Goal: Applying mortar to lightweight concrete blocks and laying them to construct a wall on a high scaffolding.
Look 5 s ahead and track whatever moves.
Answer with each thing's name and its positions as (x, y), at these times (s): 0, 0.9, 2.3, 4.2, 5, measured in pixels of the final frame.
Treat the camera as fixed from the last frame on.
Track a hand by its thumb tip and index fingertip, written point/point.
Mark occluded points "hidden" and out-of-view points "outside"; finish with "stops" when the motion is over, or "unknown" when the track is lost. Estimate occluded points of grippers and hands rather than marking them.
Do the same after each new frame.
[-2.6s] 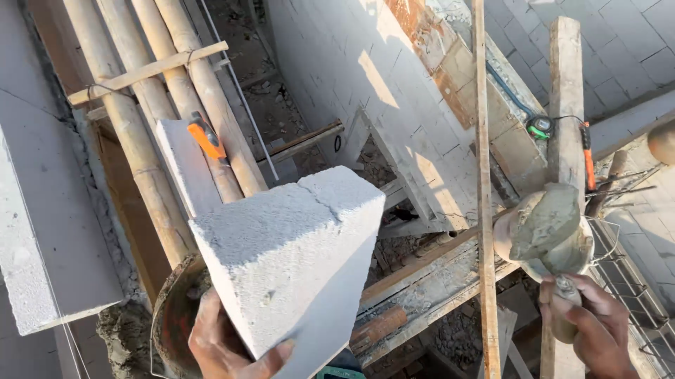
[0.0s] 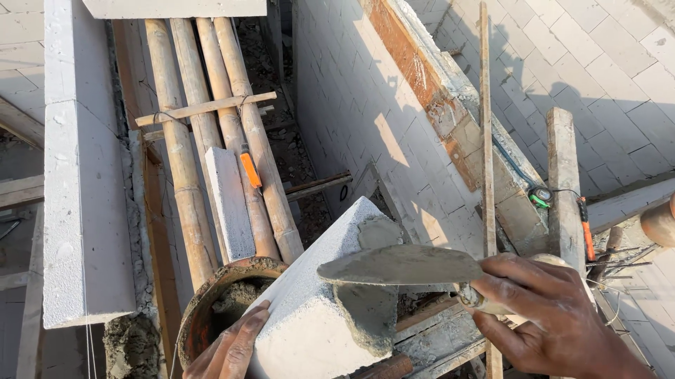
white lightweight concrete block: (322, 298) (301, 292) (236, 262) hidden (184, 284)
mortar trowel with wooden handle: (422, 271) (430, 257) (369, 199) (542, 297) (492, 278)
left hand: (259, 375)/(254, 339) (301, 357)/(252, 289) (172, 304)/(199, 247) (152, 250)/(168, 247) (186, 296)/(204, 283)
right hand: (477, 318)/(478, 283) (495, 327)/(486, 294) (347, 227)/(355, 207) (549, 328)/(553, 322) (509, 318)/(497, 313)

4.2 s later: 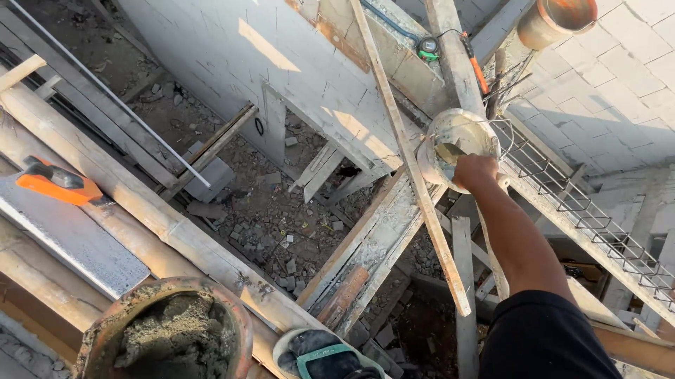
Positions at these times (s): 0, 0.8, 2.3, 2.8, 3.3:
white lightweight concrete block: hidden (54, 373) outside outside outside
mortar trowel with wooden handle: (451, 155) (398, 168) (55, 327) (247, 316) (164, 367)
left hand: outside outside/(81, 355) outside outside outside
right hand: (463, 180)/(466, 173) (424, 199)/(413, 199) (176, 366)/(191, 313) (321, 328)/(309, 303) (199, 376)/(183, 357)

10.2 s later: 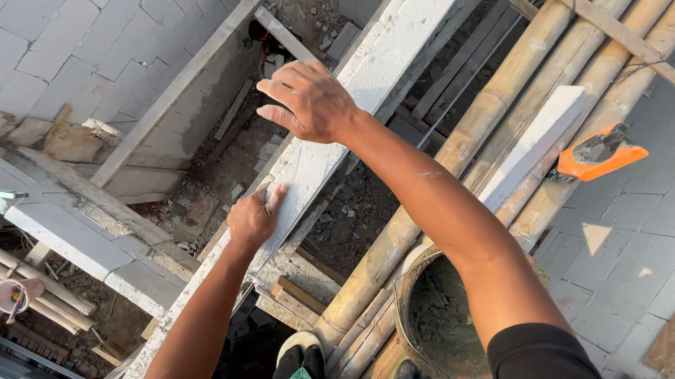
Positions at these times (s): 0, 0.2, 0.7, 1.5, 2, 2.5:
right hand: (269, 113)/(271, 87) (274, 122)/(273, 98) (266, 113)/(257, 83) (268, 104)/(258, 66) (450, 159)/(452, 137) outside

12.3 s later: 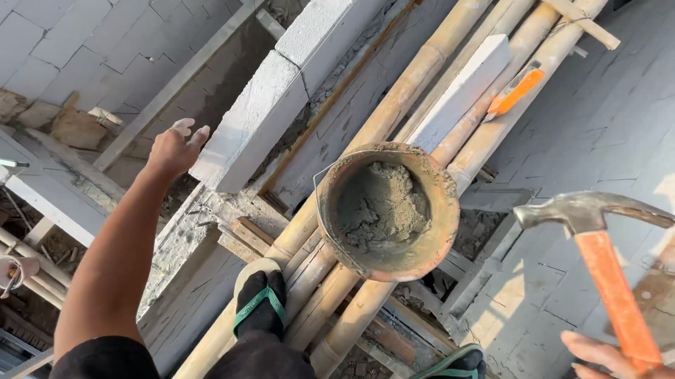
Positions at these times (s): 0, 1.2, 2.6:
claw hammer with orange handle: (612, 282) (273, 198) (269, 203)
left hand: (205, 129)/(187, 120) (239, 119)/(234, 117) (244, 120)/(233, 114)
right hand: (612, 333)/(628, 284) (265, 218)/(260, 211) (270, 213)/(255, 210)

